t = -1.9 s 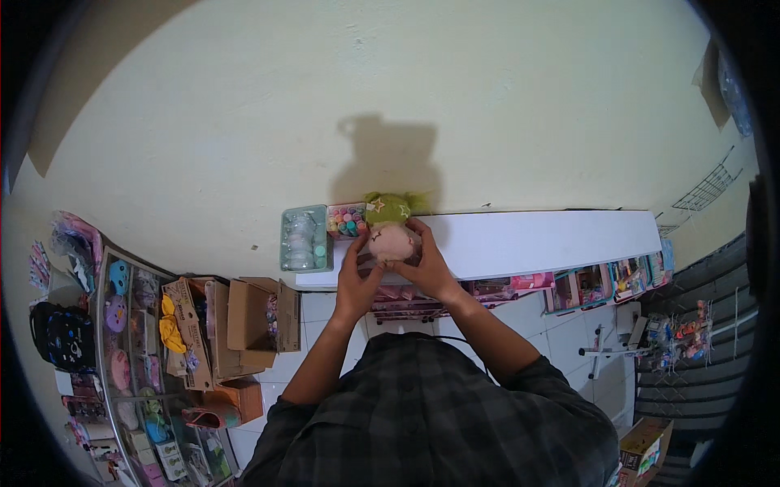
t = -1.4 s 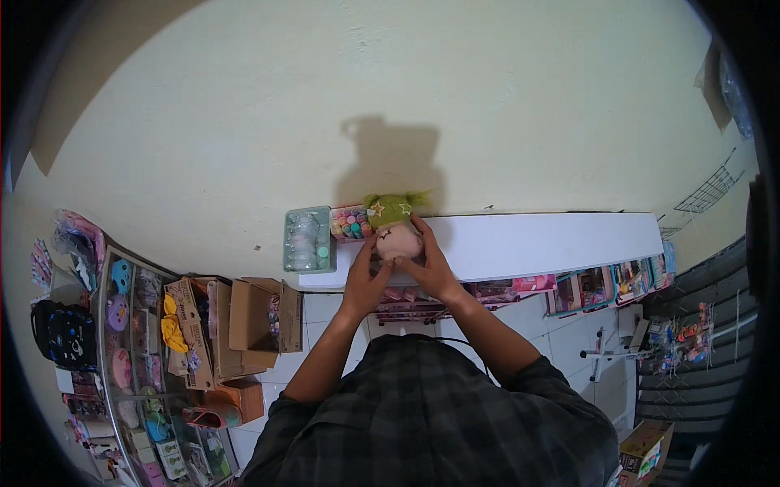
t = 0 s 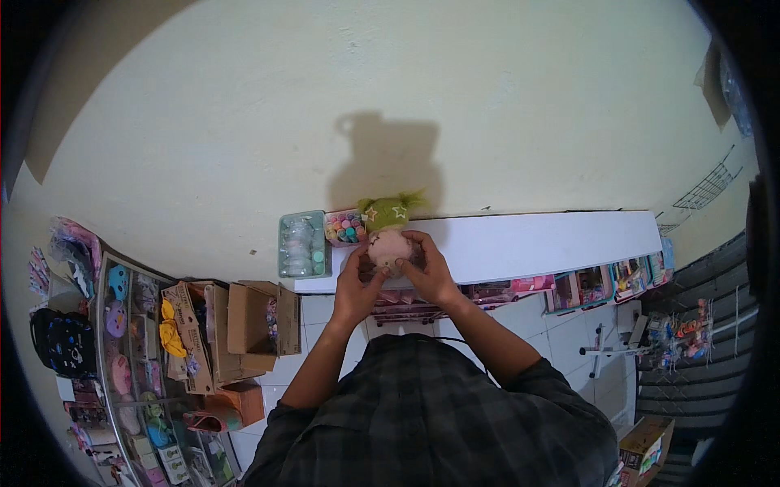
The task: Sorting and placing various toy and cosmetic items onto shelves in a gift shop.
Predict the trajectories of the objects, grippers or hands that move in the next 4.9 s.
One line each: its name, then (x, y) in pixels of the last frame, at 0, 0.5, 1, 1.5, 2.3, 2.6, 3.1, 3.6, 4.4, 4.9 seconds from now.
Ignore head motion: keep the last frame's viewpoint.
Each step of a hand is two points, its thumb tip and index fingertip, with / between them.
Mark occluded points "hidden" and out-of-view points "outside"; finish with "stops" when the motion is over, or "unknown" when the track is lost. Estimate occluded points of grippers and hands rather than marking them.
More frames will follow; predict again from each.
left hand: (384, 271)/(368, 245) (385, 277)/(368, 247) (384, 273)/(370, 247) (386, 270)/(370, 243) (405, 299)/(403, 278) (463, 331)/(467, 313) (556, 395)/(561, 390) (602, 420)/(603, 419) (634, 427)/(633, 426) (650, 444)/(651, 444)
right hand: (399, 263)/(405, 234) (403, 267)/(410, 238) (405, 263)/(407, 230) (406, 263)/(413, 225) (443, 289)/(455, 263) (495, 331)/(511, 313) (566, 411)/(574, 401) (594, 440)/(598, 436) (621, 450)/(621, 450) (639, 462)/(638, 463)

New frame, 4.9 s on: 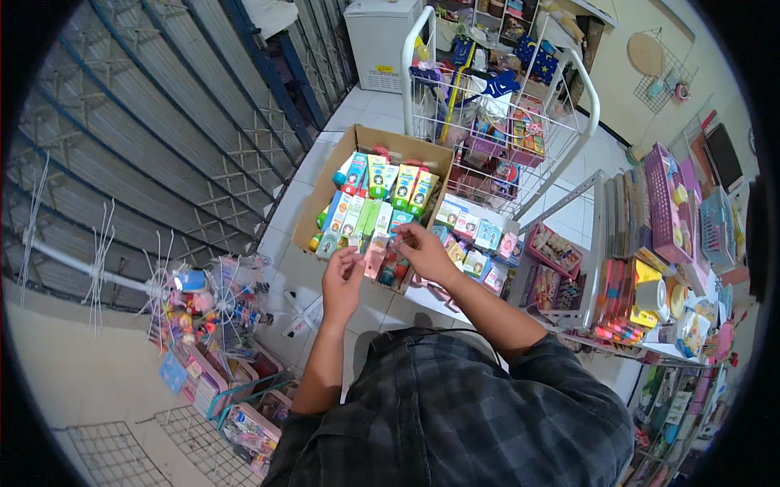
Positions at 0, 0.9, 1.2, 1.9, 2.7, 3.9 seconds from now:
yellow tube with green cap: (378, 177) (373, 179) (356, 187) (346, 189) (344, 197) (336, 196)
yellow tube with green cap: (403, 185) (403, 185) (403, 185) (408, 183) (363, 191) (356, 197)
yellow tube with green cap: (422, 192) (422, 192) (422, 192) (422, 192) (422, 192) (386, 204)
left hand: (362, 262)/(355, 249) (358, 203)/(359, 196) (364, 200)/(366, 195) (353, 199)/(358, 192) (349, 202)/(369, 200) (354, 208)/(366, 202)
right hand: (397, 243)/(395, 233) (375, 205)/(387, 197) (355, 220)/(369, 209) (408, 206)/(415, 196) (357, 217)/(370, 203) (377, 219)/(389, 203)

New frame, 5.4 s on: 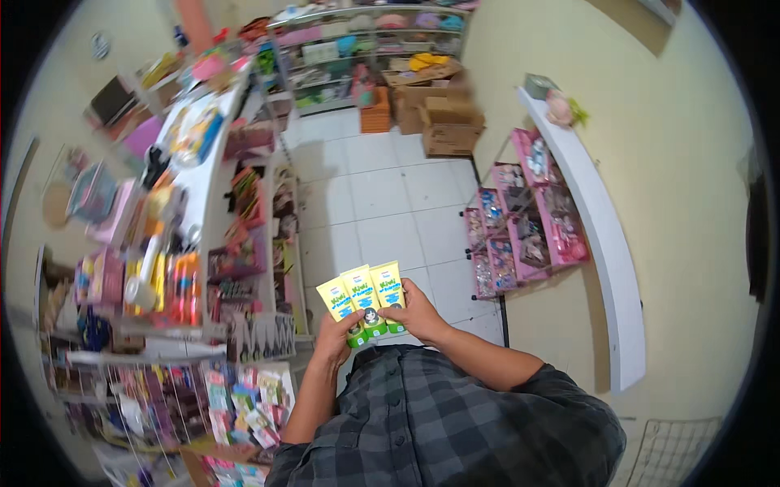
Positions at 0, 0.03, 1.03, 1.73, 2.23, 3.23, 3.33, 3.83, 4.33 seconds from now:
yellow tube with green cap: (341, 309) (350, 299) (484, 146) (532, 117) (535, 104) (537, 113) stops
yellow tube with green cap: (364, 300) (372, 291) (496, 159) (541, 131) (542, 117) (552, 122) (566, 125) (574, 136) (580, 138)
yellow tube with green cap: (390, 295) (398, 287) (509, 171) (585, 141) (586, 138) (589, 127) stops
left hand: (362, 313)/(361, 298) (369, 304)/(368, 290) (485, 175)/(489, 175) (529, 143)/(533, 144) (531, 130)/(537, 135) (534, 135)/(537, 139) (537, 130)/(538, 136) (531, 124)/(532, 133) (528, 124)/(531, 132)
right hand: (378, 311)/(384, 288) (385, 304)/(392, 281) (497, 188)/(505, 184) (577, 152)/(585, 154) (575, 156)/(587, 157) (540, 138)/(546, 142) (555, 143)/(563, 145) (567, 154)/(576, 155) (571, 155)/(582, 158)

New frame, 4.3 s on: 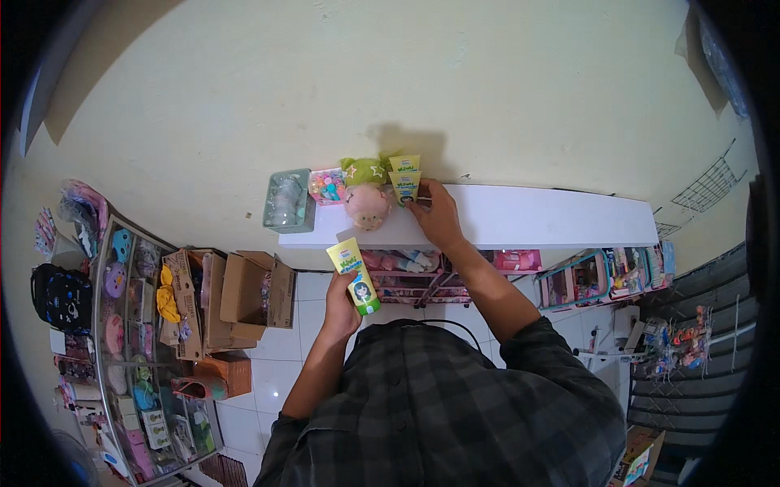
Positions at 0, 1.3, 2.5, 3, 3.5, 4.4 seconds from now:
yellow tube with green cap: (353, 275) (405, 212) (410, 198) (410, 198) (410, 198) hidden
left hand: (351, 270)/(360, 264) (408, 251)/(393, 213) (394, 284)/(397, 268) (441, 334)/(446, 328) (544, 379)/(547, 375) (614, 425)/(612, 426)
right hand: (409, 203)/(417, 183) (412, 226)/(414, 208) (440, 273)/(441, 261) (458, 348)/(465, 337) (547, 408)/(553, 400) (595, 446)/(596, 446)

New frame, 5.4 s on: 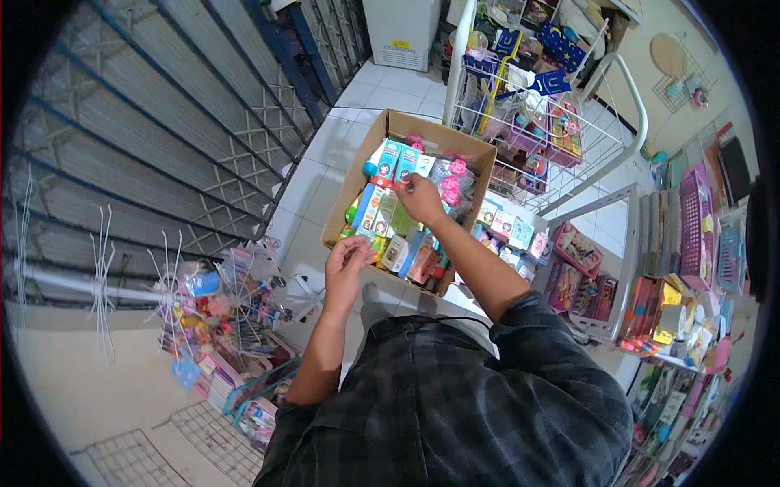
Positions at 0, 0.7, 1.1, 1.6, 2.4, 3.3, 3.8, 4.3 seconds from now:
teal tube with red cap: (406, 166) (406, 165) (396, 169) (339, 207) (334, 209) (333, 211) (332, 210) (327, 206)
teal tube with red cap: (386, 163) (386, 163) (386, 163) (386, 163) (402, 167) (356, 214) (354, 215) (349, 210)
left hand: (363, 247)/(363, 238) (363, 205)/(367, 201) (362, 202)/(366, 196) (347, 215)/(354, 209) (344, 217)/(345, 208) (357, 227)/(355, 208) (355, 225)/(355, 208) (351, 222)/(350, 204)
right hand: (396, 190)/(405, 180) (394, 184)/(417, 170) (386, 188)/(408, 174) (354, 228)/(359, 212) (396, 186)/(410, 186) (409, 216)/(423, 213) (442, 226)/(459, 207) (439, 221)/(452, 212)

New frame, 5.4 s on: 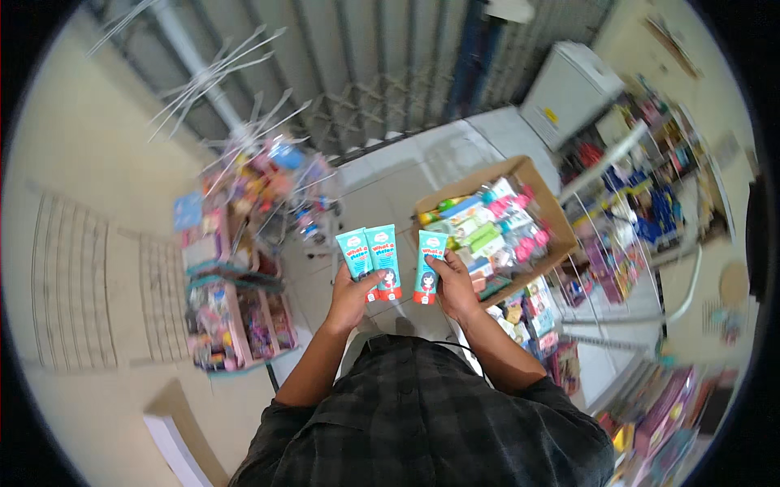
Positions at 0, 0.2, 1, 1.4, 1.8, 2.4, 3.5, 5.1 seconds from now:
teal tube with red cap: (357, 261) (312, 308) outside outside outside outside outside outside
teal tube with red cap: (385, 262) (334, 308) outside outside outside outside outside outside
teal tube with red cap: (429, 267) (380, 300) (309, 485) outside outside outside outside outside
left hand: (382, 272)/(378, 253) (339, 314)/(328, 300) outside outside outside outside outside outside
right hand: (429, 258)/(425, 251) (378, 288)/(375, 284) (306, 475)/(299, 473) outside outside outside outside outside

